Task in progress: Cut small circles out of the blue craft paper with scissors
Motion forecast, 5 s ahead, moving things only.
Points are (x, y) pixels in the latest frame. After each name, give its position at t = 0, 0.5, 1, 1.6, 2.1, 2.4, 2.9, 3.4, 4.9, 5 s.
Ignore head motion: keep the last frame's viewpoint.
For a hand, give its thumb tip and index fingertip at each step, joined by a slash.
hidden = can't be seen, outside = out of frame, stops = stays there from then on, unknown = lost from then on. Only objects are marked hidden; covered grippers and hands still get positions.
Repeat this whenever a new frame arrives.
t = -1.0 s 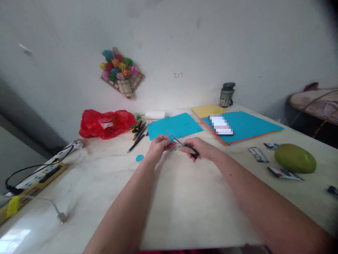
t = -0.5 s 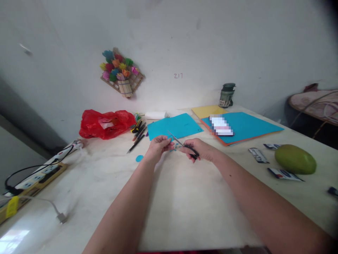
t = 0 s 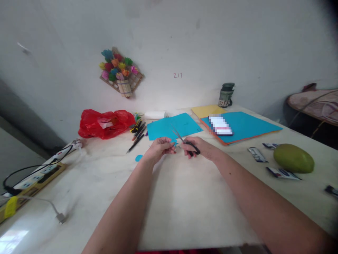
small blue paper circle: (174, 143) (178, 146) (176, 141) (168, 136) (170, 137) (171, 138) stops
curved blue paper scrap: hidden hidden (181, 144) (173, 148) stops
left hand: (176, 143)/(172, 143) (179, 149)/(176, 147) (177, 143)/(174, 143) (167, 135)/(165, 136) (169, 136)/(168, 139) (171, 136)/(169, 139) stops
right hand: (180, 146)/(183, 148) (182, 147)/(181, 139) (180, 144)/(183, 136) (179, 148)/(186, 152) (177, 150)/(182, 151) stops

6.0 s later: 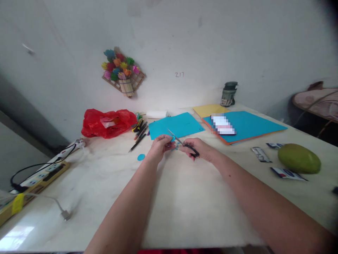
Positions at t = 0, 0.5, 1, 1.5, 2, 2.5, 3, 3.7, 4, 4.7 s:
black-handled scissors: (185, 145) (185, 145) (185, 144) (185, 144) (185, 145) (190, 143) (185, 150) (185, 156) stops
small blue paper circle: (173, 140) (173, 140) (174, 139) (174, 139) (174, 139) (173, 139) (177, 141) (182, 145) stops
right hand: (178, 148)/(185, 151) (178, 148)/(184, 149) (178, 147)/(184, 149) (177, 148)/(183, 149) (177, 148)/(183, 149) (184, 148)/(187, 146) (186, 158)/(188, 150) (181, 146)/(186, 151) stops

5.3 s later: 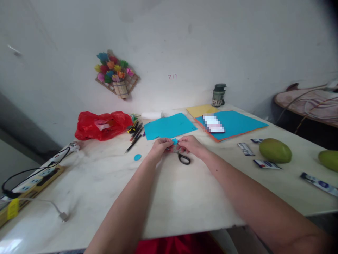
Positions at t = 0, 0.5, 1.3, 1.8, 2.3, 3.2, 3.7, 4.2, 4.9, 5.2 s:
black-handled scissors: (179, 155) (179, 155) (179, 155) (179, 155) (179, 154) (199, 153) (204, 154) (209, 156) stops
small blue paper circle: (175, 142) (176, 142) (174, 141) (171, 139) (161, 139) hidden hidden hidden hidden hidden
curved blue paper scrap: (171, 146) (171, 146) (171, 146) (171, 146) (171, 146) (169, 146) (182, 145) (194, 143) (200, 144) (202, 145)
left hand: (175, 142)/(173, 144) (171, 137)/(173, 143) (175, 142)/(172, 143) (171, 139)/(170, 140) (162, 135)/(161, 136) (151, 133)/(150, 134) (158, 136)/(156, 137) (163, 143)/(163, 138) (163, 143)/(162, 143) (163, 143)/(162, 143)
right hand: (178, 145)/(177, 145) (178, 141)/(180, 142) (176, 141)/(178, 144) (183, 142)/(181, 140) (178, 152)/(176, 147) (178, 152)/(167, 144) (193, 147)/(188, 144) (170, 154)/(169, 145) (174, 150)/(175, 142) (174, 150)/(178, 142)

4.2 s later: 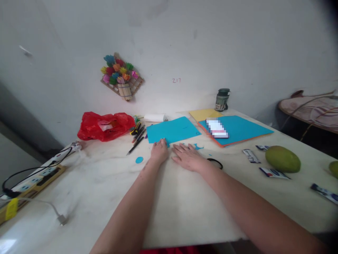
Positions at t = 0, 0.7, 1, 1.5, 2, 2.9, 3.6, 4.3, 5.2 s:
notched blue craft paper sheet: (173, 131) (173, 134) (174, 134) (174, 134) (177, 137) stops
curved blue paper scrap: (198, 147) (204, 149) (205, 150) (215, 149) (218, 152) stops
left hand: (165, 146)/(165, 141) (166, 146)/(164, 146) (165, 146)/(164, 146) (165, 148)/(164, 149) (161, 145)/(161, 146) (166, 149)/(165, 149) (165, 150)/(165, 151) (164, 152)/(165, 149) (166, 151)/(164, 146)
right hand: (172, 158)/(171, 149) (176, 153)/(177, 146) (176, 154)/(180, 146) (178, 151)/(177, 143) (174, 157)/(174, 150) (173, 158)/(173, 150) (172, 158)/(170, 150) (172, 158)/(170, 151) unknown

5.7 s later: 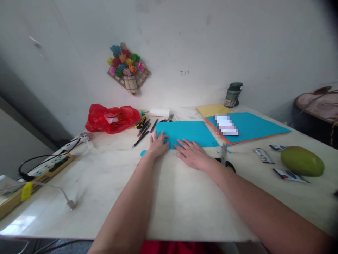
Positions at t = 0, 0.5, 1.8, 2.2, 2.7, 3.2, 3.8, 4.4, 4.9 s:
small blue paper circle: (143, 153) (143, 153) (143, 153) (143, 153) (145, 152) (155, 138) (178, 140) stops
right hand: (177, 153)/(174, 145) (176, 154)/(174, 144) (175, 154)/(174, 144) (175, 154)/(175, 143) (175, 154)/(177, 140) (180, 147)/(180, 138) (178, 136)/(178, 137) stops

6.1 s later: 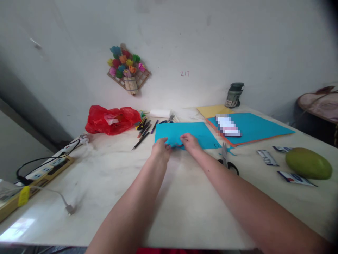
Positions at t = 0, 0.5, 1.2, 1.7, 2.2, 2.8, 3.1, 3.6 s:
notched blue craft paper sheet: (186, 134) (186, 134) (186, 133) (183, 130) (177, 129) (183, 131) stops
left hand: (167, 138)/(165, 139) (165, 142)/(163, 141) (178, 142)/(176, 144) (176, 139)/(169, 140) (172, 136)/(167, 138) (178, 138)/(171, 141) (174, 137)/(172, 139) (171, 139)/(171, 139)
right hand: (180, 138)/(180, 138) (181, 137)/(181, 137) (181, 137)/(181, 137) (189, 133)/(189, 130) (182, 135)/(182, 137) (178, 137)/(181, 141) stops

